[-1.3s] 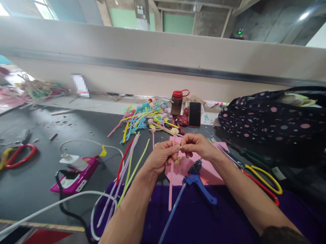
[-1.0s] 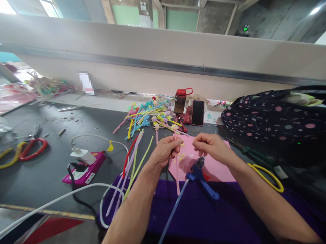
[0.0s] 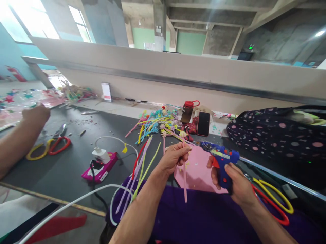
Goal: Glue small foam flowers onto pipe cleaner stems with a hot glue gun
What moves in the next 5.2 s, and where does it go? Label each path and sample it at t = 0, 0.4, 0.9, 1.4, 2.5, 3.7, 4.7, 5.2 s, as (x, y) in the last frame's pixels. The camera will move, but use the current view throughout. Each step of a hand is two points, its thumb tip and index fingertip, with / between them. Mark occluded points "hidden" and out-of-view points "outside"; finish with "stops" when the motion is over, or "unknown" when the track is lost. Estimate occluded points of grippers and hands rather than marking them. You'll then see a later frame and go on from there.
blue hot glue gun: (222, 159) (222, 161) (221, 163) (220, 162) (219, 161) (222, 162) (202, 175) (202, 175)
tiny pale foam flower piece: (191, 148) (195, 151) (198, 155) (198, 156) (198, 156) (195, 152) stops
left hand: (190, 148)/(188, 154) (194, 151)/(193, 156) (197, 153)/(196, 159) (198, 154)/(197, 159) (198, 155)/(197, 160) (193, 150)/(192, 156) (194, 152)/(192, 157) (195, 152)/(192, 159)
right hand: (223, 165)/(210, 163) (223, 170)/(209, 171) (220, 173)/(208, 175) (219, 172)/(207, 172) (216, 171)/(208, 171) (219, 171)/(212, 170) (207, 170)/(206, 169) (198, 155)/(196, 155)

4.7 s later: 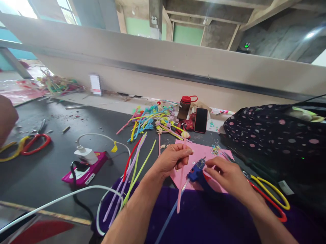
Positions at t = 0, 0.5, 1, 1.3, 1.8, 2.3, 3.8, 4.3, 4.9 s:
pink pipe cleaner stem with cream flower: (182, 175) (183, 176) (181, 180) (180, 185) (180, 185) (179, 185) (179, 184) (179, 182) (188, 173)
tiny pale foam flower piece: (193, 152) (193, 152) (203, 147) (207, 149) (202, 153) (202, 154) hidden hidden hidden
left hand: (192, 150)/(189, 156) (194, 150)/(190, 157) (193, 149)/(197, 161) (197, 160)/(200, 174) (197, 164)/(200, 177) (198, 166)/(200, 178) (197, 161)/(199, 176) (195, 158)/(197, 175) (185, 143)/(195, 151)
right hand: (206, 170)/(205, 168) (197, 153)/(194, 153) (206, 148)/(204, 150) (212, 149)/(208, 151) (207, 155)/(205, 159) (206, 156)/(204, 160) (213, 151)/(203, 148) (202, 163)/(195, 138) (200, 153)/(200, 159)

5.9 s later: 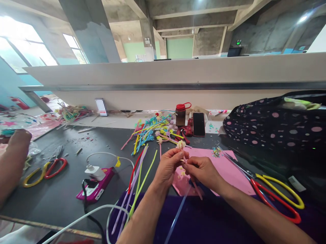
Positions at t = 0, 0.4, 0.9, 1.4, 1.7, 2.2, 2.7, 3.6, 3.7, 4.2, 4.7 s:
pink pipe cleaner stem with cream flower: (190, 173) (185, 174) (173, 175) (174, 178) (175, 178) (179, 183) (176, 185) (176, 189) stops
blue hot glue gun: (200, 186) (200, 186) (200, 186) (200, 186) (195, 182) (225, 162) (216, 175) (212, 174) stops
left hand: (184, 153)/(184, 154) (176, 149)/(176, 151) (168, 145)/(168, 147) (171, 147)/(172, 150) (173, 148)/(174, 151) (188, 157)/(187, 161) (191, 160)/(189, 162) stops
right hand: (183, 165)/(185, 173) (181, 173)/(183, 182) (183, 219)/(187, 223) (209, 184)/(208, 178) (203, 190)/(209, 185) (237, 164)/(219, 163) (228, 189)/(215, 187) (222, 186)/(213, 182) (222, 187)/(214, 183) (223, 188)/(217, 185) (221, 188)/(218, 189)

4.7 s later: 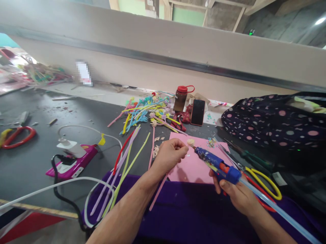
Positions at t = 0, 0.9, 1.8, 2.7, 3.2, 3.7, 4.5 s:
pink pipe cleaner stem with cream flower: (167, 176) (166, 175) (166, 175) (161, 160) (164, 162) (159, 162) (151, 157)
blue hot glue gun: (219, 167) (219, 166) (220, 166) (201, 166) (198, 165) (199, 165) (197, 169)
left hand: (187, 149)/(186, 152) (187, 149)/(185, 152) (186, 149)/(185, 152) (169, 130)/(168, 135) (173, 129)/(172, 134) (163, 129)/(162, 133) (152, 128)/(152, 134)
right hand: (218, 180)/(212, 180) (218, 178)/(212, 181) (218, 178)/(212, 178) (203, 174)/(206, 170) (200, 174)/(204, 168) (202, 173)/(207, 166) (159, 138)/(158, 139)

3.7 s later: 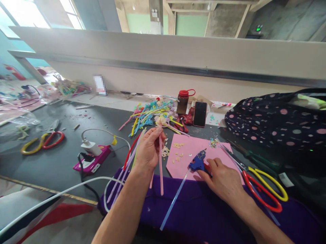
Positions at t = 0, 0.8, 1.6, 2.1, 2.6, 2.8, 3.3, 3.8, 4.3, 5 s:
pink pipe cleaner stem with cream flower: (160, 159) (154, 155) (168, 163) (180, 169) (183, 169) (182, 169) (182, 171) (182, 170) (183, 172) (184, 174)
tiny pale foam flower piece: hidden hidden (179, 144) (186, 152) (186, 150) (186, 149) (186, 149) (186, 150) (188, 149) (188, 147)
left hand: (163, 130)/(163, 134) (155, 130)/(156, 135) (171, 137)/(172, 143) (184, 144)/(181, 148) (186, 146)/(183, 149) (186, 145)/(183, 149) (187, 148)/(182, 150) (186, 147)/(182, 149) (187, 148)/(183, 149) (189, 149)/(186, 151)
right hand: (202, 171)/(208, 165) (163, 139)/(162, 140) (180, 144)/(181, 146) (187, 151)/(189, 155) (190, 151)/(189, 153) (190, 151)/(187, 152) (188, 151)/(187, 153) (189, 150)/(188, 153) (190, 147)/(189, 153) (190, 148)/(191, 153)

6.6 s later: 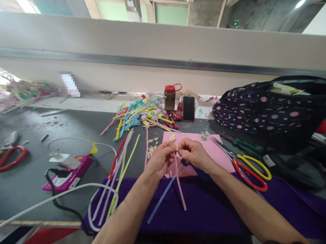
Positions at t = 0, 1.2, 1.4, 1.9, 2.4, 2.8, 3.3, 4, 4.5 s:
right hand: (180, 152)/(180, 152) (178, 149)/(176, 147) (178, 151)/(176, 150) (181, 149)/(179, 149) (180, 150)/(179, 150) (181, 151)/(180, 152) (182, 150)/(182, 150) (185, 143)/(183, 144) (183, 149)/(180, 150)

